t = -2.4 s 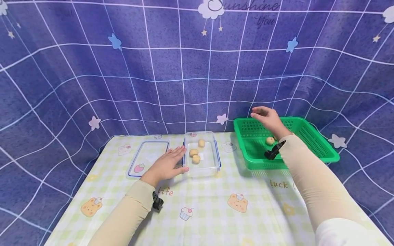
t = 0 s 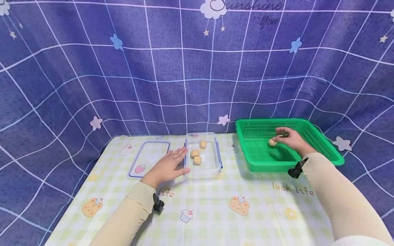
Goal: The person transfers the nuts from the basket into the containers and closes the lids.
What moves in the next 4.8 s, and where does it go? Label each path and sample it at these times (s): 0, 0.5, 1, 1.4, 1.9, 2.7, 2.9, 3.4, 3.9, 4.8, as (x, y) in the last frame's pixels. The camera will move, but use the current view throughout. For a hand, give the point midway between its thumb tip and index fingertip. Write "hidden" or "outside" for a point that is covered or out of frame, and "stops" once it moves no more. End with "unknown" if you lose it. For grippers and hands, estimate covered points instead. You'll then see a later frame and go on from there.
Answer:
pale walnut: (272, 142) (272, 142) (272, 142) (272, 142) (271, 143) (271, 148) (270, 145) (267, 137) (260, 131) (243, 127)
right hand: (270, 134) (270, 137) (269, 139) (268, 139) (267, 141) (266, 145) (264, 141) (262, 133) (255, 126) (237, 123)

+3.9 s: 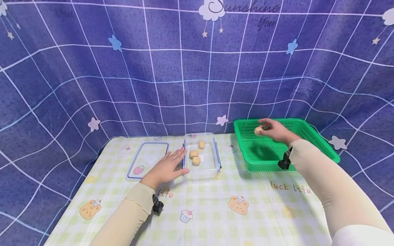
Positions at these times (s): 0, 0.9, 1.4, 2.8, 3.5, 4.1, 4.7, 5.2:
pale walnut: (258, 131) (241, 127) (229, 125) (211, 128) (194, 144) stops
right hand: (253, 126) (235, 123) (223, 122) (207, 123) (228, 113) (255, 109) (270, 109) (274, 118)

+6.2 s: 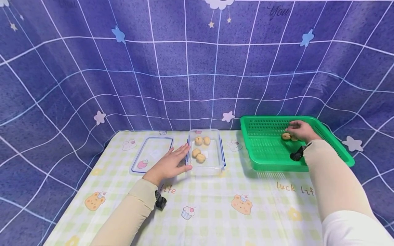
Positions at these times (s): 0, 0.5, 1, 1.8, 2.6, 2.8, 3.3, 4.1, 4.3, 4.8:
darker brown walnut: (286, 137) (286, 136) (284, 136) (283, 131) (278, 124) (276, 123) (269, 120) (248, 120) (244, 121) (234, 122)
right hand: (284, 127) (281, 133) (279, 136) (277, 130) (271, 122) (269, 121) (262, 118) (242, 118) (239, 119) (228, 121)

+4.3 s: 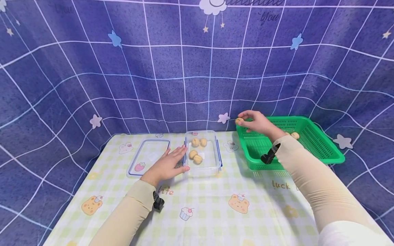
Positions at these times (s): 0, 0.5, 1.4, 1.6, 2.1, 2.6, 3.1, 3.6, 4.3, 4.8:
darker brown walnut: (239, 121) (229, 123) (213, 128) (211, 129) (199, 147) stops
right hand: (234, 120) (224, 122) (207, 127) (205, 128) (204, 126) (224, 118) (246, 111) (262, 112) (274, 118) (277, 124)

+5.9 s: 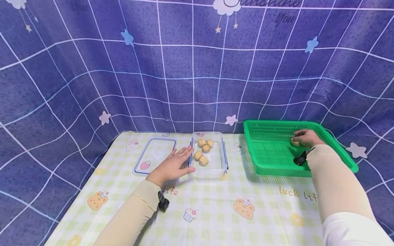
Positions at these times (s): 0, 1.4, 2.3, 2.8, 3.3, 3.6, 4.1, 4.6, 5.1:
tan walnut: (295, 141) (293, 141) (281, 130) (274, 125) (263, 124) (254, 123) (240, 123) (226, 124) (218, 130)
right hand: (289, 138) (286, 141) (274, 128) (268, 122) (257, 120) (249, 118) (234, 117) (219, 120) (212, 121)

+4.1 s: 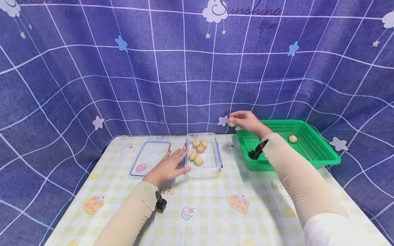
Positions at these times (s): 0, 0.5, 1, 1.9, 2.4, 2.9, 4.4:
tan walnut: (231, 122) (218, 124) (211, 130) (200, 158) stops
right hand: (225, 118) (212, 120) (205, 122) (238, 112) (262, 110) (275, 113) (287, 132)

